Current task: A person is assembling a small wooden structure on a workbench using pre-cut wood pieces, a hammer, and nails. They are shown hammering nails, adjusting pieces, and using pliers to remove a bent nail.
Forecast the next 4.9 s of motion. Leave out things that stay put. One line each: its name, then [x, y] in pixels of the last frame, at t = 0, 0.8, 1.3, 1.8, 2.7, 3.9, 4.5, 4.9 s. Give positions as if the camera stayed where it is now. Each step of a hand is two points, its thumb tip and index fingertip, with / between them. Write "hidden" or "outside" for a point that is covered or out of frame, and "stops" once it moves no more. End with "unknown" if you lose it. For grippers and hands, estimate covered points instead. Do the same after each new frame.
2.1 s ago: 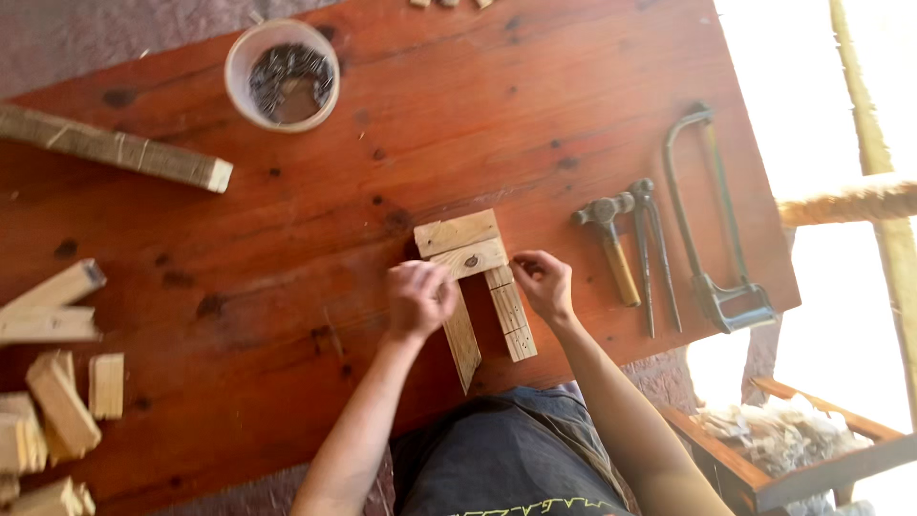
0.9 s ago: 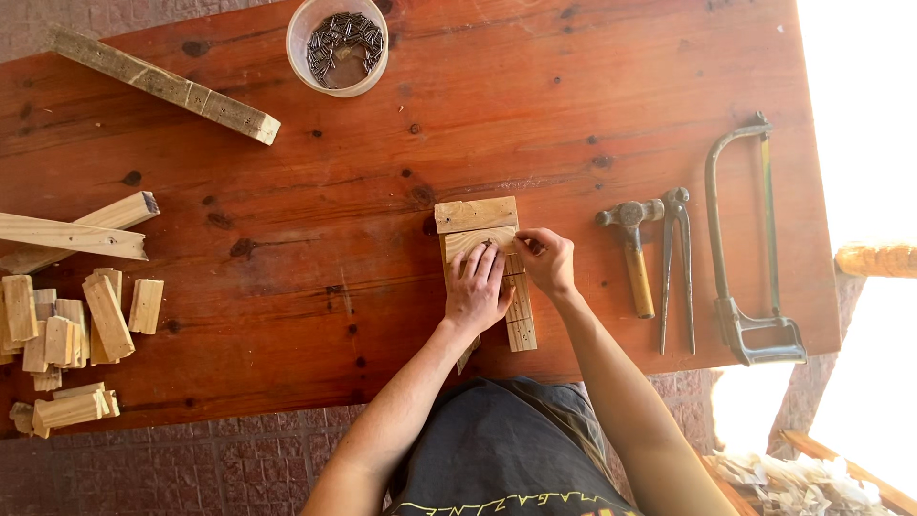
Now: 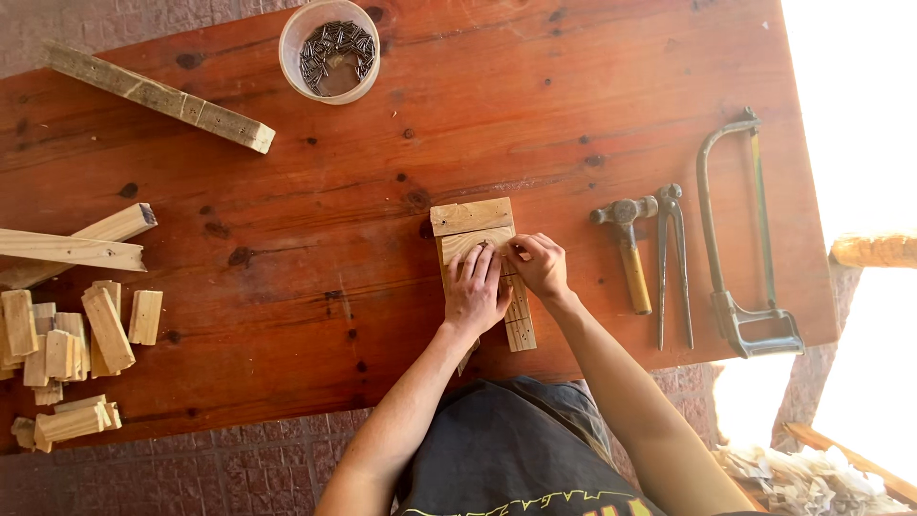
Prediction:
ball-peen hammer with wooden handle: [629, 247] [629, 247] [629, 247] [629, 247] [629, 245] [547, 262] stops
left hand: [508, 287]/[500, 253] [510, 278]/[501, 251] [505, 278]/[501, 250] [502, 256]/[501, 238] [508, 238]/[509, 238] stops
right hand: [509, 245]/[511, 243] [515, 246]/[511, 238] [507, 255]/[505, 250] [508, 237]/[509, 234] [616, 272]/[647, 249] [557, 298]/[559, 284] stops

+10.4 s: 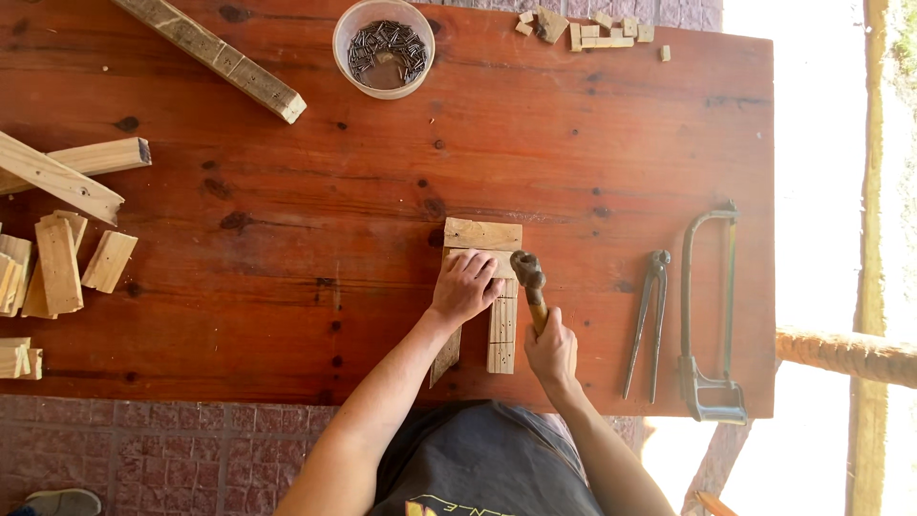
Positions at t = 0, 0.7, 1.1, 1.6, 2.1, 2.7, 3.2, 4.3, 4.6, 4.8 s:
ball-peen hammer with wooden handle: [534, 297] [551, 318] [542, 295] stops
left hand: [502, 280]/[495, 263] [511, 266]/[512, 263] stops
right hand: [536, 329]/[544, 319] [546, 347]/[551, 337] [543, 327]/[547, 315] [541, 328]/[548, 316] [543, 324]/[549, 316] [547, 324]/[554, 317] [551, 327]/[560, 321] [547, 329]/[555, 319] stops

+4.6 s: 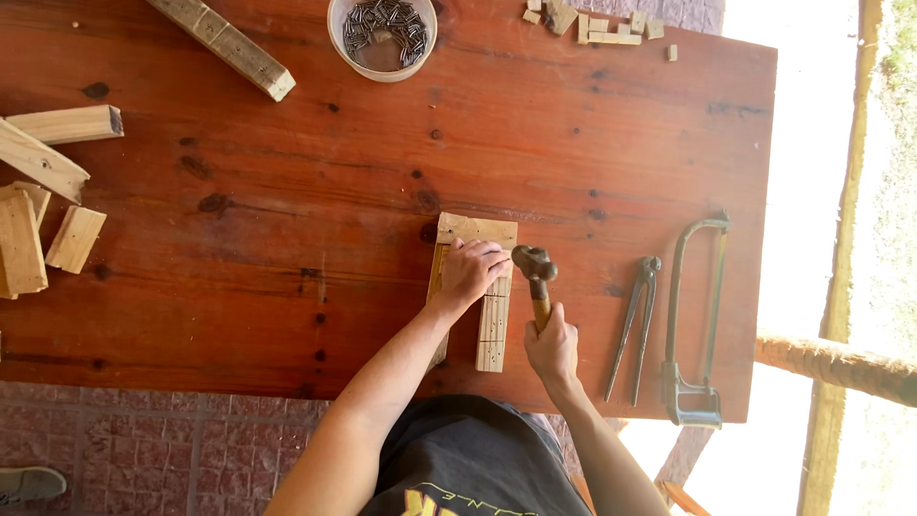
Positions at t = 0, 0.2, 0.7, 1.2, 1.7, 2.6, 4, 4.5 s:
left hand: [505, 263]/[506, 263] [506, 260]/[505, 260] [506, 263]/[506, 263] [505, 261]/[505, 261] [504, 259]/[506, 258] [495, 293]/[485, 259] [513, 302]/[498, 257] [512, 302]/[497, 255]

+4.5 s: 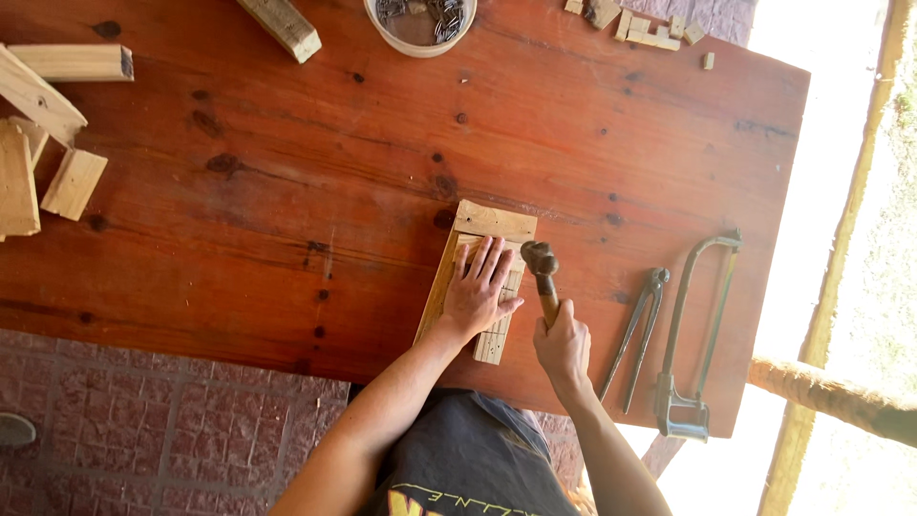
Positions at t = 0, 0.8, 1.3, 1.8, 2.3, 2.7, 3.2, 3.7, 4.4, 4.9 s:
ball-peen hammer with wooden handle: [546, 288] [567, 295] [551, 286] [547, 289] [546, 286] [557, 288] [557, 287] [550, 292] [543, 298] [542, 295]
left hand: [522, 298]/[512, 249] [523, 258]/[521, 252] [519, 256]/[518, 255] [518, 258]/[519, 258] [516, 256]/[522, 253] [513, 262]/[518, 259] [516, 261]/[520, 256] [517, 263]/[519, 260] [515, 272]/[513, 254] [517, 273]/[512, 255]
right hand: [545, 320]/[555, 310] [556, 335]/[565, 327] [545, 327]/[553, 315] [549, 324]/[558, 315] [548, 323]/[558, 313] [551, 323]/[561, 314] [551, 324]/[559, 315] [546, 324]/[556, 316] [538, 322]/[543, 325] [539, 320]/[548, 318]

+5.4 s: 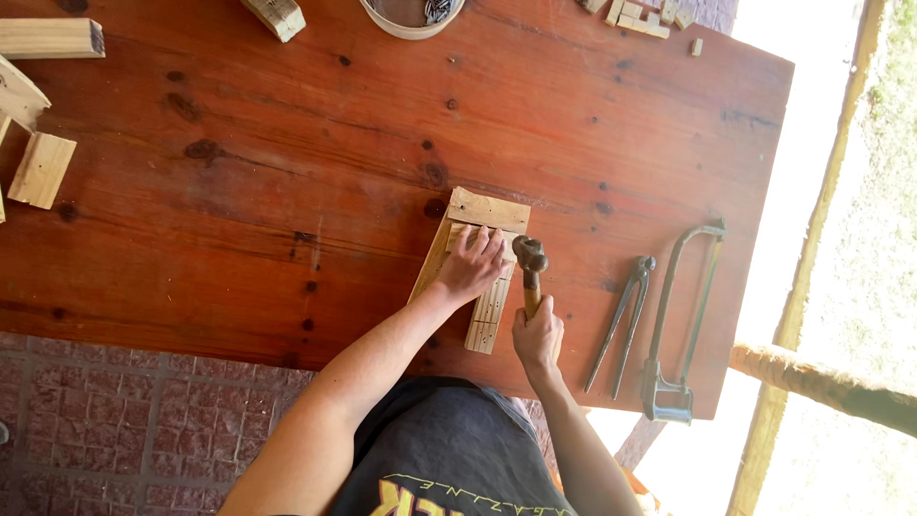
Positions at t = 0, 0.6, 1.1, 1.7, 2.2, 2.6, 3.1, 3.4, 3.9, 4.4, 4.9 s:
ball-peen hammer with wooden handle: [532, 284] [576, 289] stops
long steel pincers: [628, 315] [628, 315] [628, 315] [628, 315] [628, 315] [628, 315] [628, 315] [628, 315] [622, 317] [583, 338] [536, 336]
short wooden slat with a dark knot: [481, 242] [483, 243] [483, 243] [482, 247] [482, 248] [481, 246] [486, 245] [485, 244] [482, 244] [501, 249] [498, 260]
small steel nail: hidden [511, 243] [511, 243] hidden hidden hidden hidden hidden hidden hidden [508, 264]
left hand: [506, 262]/[501, 243] [455, 274]/[433, 239] [466, 264]/[441, 233] [465, 256]/[457, 233] [498, 279]/[498, 251] [498, 278]/[499, 250] [516, 279]/[516, 249] [520, 283]/[507, 243] [494, 262]/[498, 236] [509, 260]/[505, 252] [508, 268]/[506, 257]
right hand: [530, 310]/[537, 303] [559, 307]/[573, 304] [536, 293]/[554, 279] [506, 253]/[514, 244] [512, 247]/[509, 249] [515, 250]/[508, 250] [542, 258]/[550, 260] [609, 314]/[644, 312] [609, 321]/[622, 324] [579, 342]/[576, 323] [532, 344]/[525, 318]

